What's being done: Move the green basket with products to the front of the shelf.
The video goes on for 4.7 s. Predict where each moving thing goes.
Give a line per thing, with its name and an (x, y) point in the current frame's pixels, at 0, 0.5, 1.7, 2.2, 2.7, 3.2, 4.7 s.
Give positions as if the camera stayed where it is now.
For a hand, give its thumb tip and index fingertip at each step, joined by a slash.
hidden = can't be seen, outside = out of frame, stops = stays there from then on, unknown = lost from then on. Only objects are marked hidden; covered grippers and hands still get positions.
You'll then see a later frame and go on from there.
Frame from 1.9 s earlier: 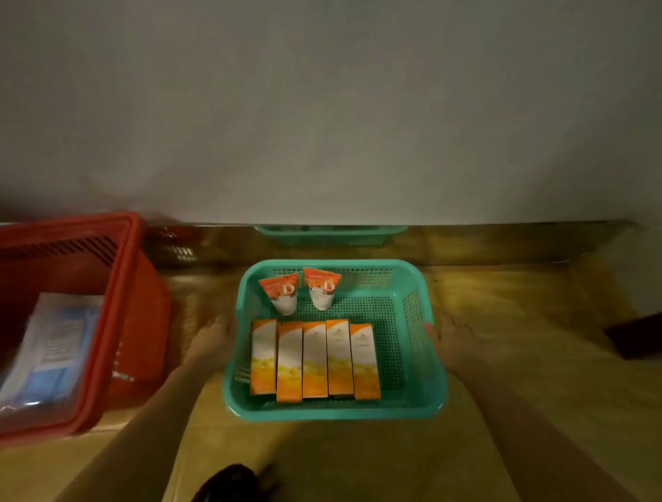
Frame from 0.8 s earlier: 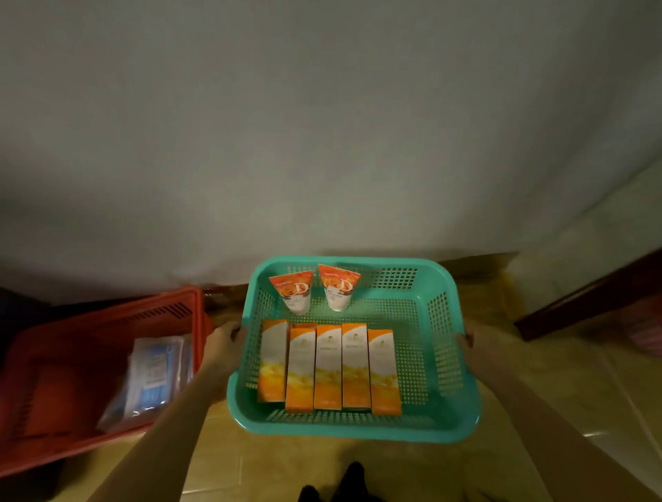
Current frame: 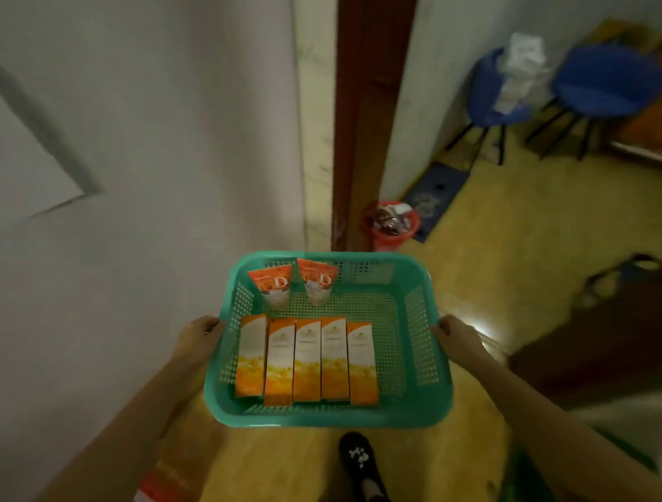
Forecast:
green plastic basket: (329, 341) outside hidden hidden hidden hidden outside
orange and white box: (251, 355) (443, 445) outside hidden hidden hidden outside
orange and white box: (280, 361) (469, 479) hidden hidden hidden hidden outside
orange and white box: (307, 359) (502, 501) hidden hidden hidden hidden outside
orange and white box: (334, 358) outside hidden hidden hidden hidden outside
orange and white box: (362, 363) outside hidden hidden hidden hidden outside
left hand: (225, 322)/(227, 327) (426, 374)/(417, 378) outside unknown
right hand: (431, 321)/(435, 332) outside unknown

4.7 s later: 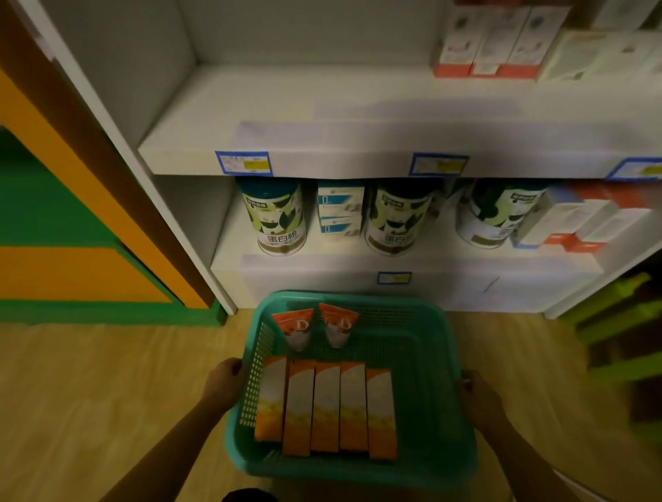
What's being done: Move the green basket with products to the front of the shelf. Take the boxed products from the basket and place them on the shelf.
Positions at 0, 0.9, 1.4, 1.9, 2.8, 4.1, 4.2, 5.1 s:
orange and white box: (299, 408) (306, 402) (306, 404) (305, 403) outside hidden outside outside
left hand: (246, 363)/(246, 366) (284, 381)/(286, 345) (282, 394)/(298, 344) (277, 379)/(281, 362) outside outside outside unknown
right hand: (458, 379)/(459, 374) (318, 397)/(324, 357) (310, 407)/(318, 355) (299, 389)/(307, 365) outside unknown

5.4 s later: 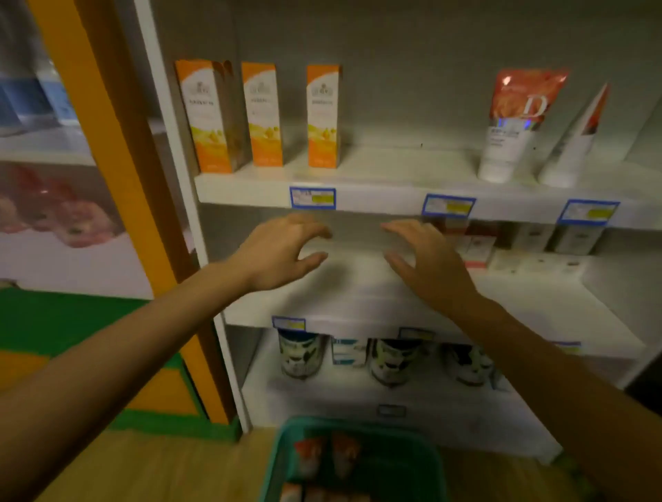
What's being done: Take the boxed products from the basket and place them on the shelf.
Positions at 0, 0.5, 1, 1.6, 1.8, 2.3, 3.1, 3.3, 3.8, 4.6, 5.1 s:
orange and white box: outside outside outside outside outside (345, 499) (392, 229) (410, 150) (420, 109) (412, 126) (414, 139)
orange and white box: hidden outside outside outside outside (305, 493) (304, 212) (325, 147) (360, 126) stops
left hand: (328, 250)/(330, 231) (323, 427)/(328, 406) (304, 492)/(310, 474) outside/(320, 491) outside/(318, 501) (308, 484)/(310, 467) (305, 181)/(317, 152) (327, 102)/(336, 77) (363, 91)/(368, 65) (352, 90)/(366, 53) (363, 172)/(372, 139)
right hand: (382, 250)/(383, 230) (364, 431)/(360, 406) outside/(339, 478) outside/(338, 495) outside/(336, 496) (338, 485)/(342, 458) (393, 209)/(395, 175) (416, 117)/(419, 81) (418, 79)/(434, 45) (415, 92)/(420, 69) (437, 147)/(443, 121)

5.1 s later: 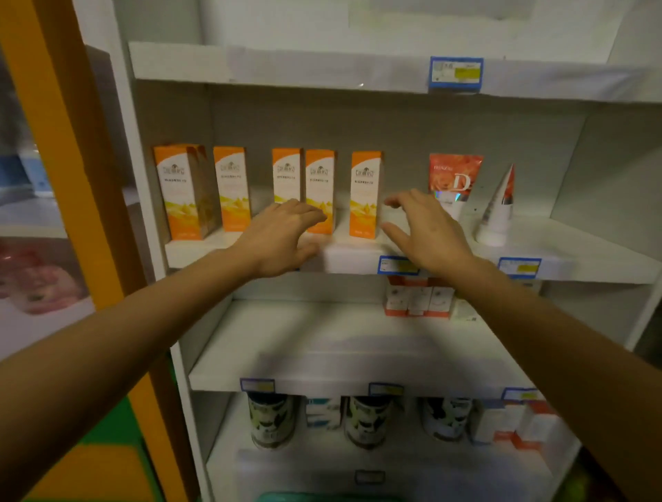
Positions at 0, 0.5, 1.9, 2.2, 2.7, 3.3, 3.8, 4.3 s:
orange and white box: outside outside outside outside outside (359, 400) (333, 220) (312, 192)
orange and white box: outside outside outside outside outside (280, 387) (253, 206) (243, 193)
left hand: (320, 239)/(328, 210) (323, 425)/(325, 392) outside outside outside (288, 359)/(288, 334) (262, 177)/(266, 164) (249, 167)/(248, 153)
right hand: (382, 218)/(386, 195) (365, 426)/(363, 405) outside outside outside (356, 380)/(358, 349) (327, 194)/(325, 165) (304, 168)/(312, 140)

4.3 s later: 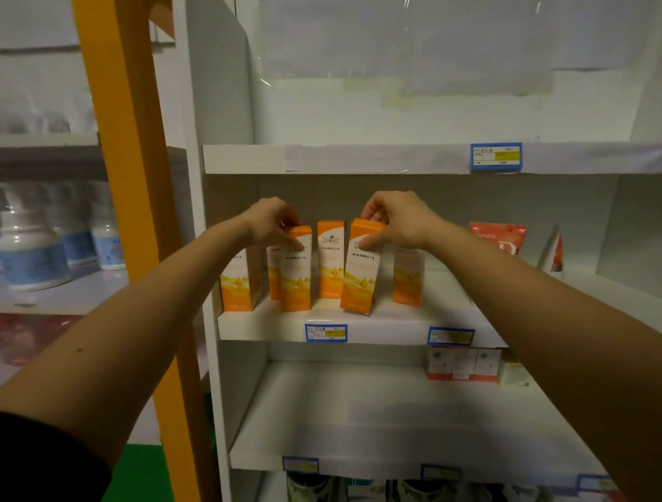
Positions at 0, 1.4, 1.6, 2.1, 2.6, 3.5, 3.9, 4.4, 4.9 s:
orange and white box: (362, 266) (336, 266) stops
orange and white box: outside outside outside outside outside outside outside outside (416, 347)
orange and white box: outside outside outside outside outside outside outside outside (348, 338)
left hand: (301, 243)/(299, 228) (339, 345)/(340, 309) (363, 426)/(359, 391) outside outside outside outside outside/(359, 475) (348, 310)/(344, 280)
right hand: (355, 244)/(360, 218) (391, 347)/(388, 312) (412, 427)/(407, 389) outside outside outside outside outside/(416, 485) (421, 327)/(412, 292)

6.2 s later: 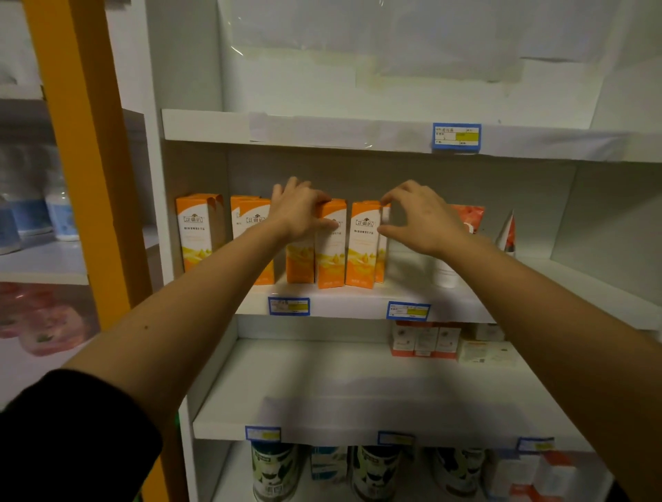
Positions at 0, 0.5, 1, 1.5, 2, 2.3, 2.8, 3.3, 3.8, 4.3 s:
orange and white box: outside outside outside outside outside outside outside outside (319, 327) (344, 239)
orange and white box: outside outside outside outside outside outside outside outside (418, 331) (414, 233)
left hand: (340, 217)/(330, 195) (343, 298)/(342, 269) outside/(323, 486) outside outside outside outside outside (327, 304)/(322, 275) (355, 223)/(346, 194)
right hand: (375, 223)/(379, 195) (377, 304)/(378, 271) outside/(363, 489) outside outside outside outside outside/(361, 495) (415, 295)/(400, 266) (409, 214)/(408, 188)

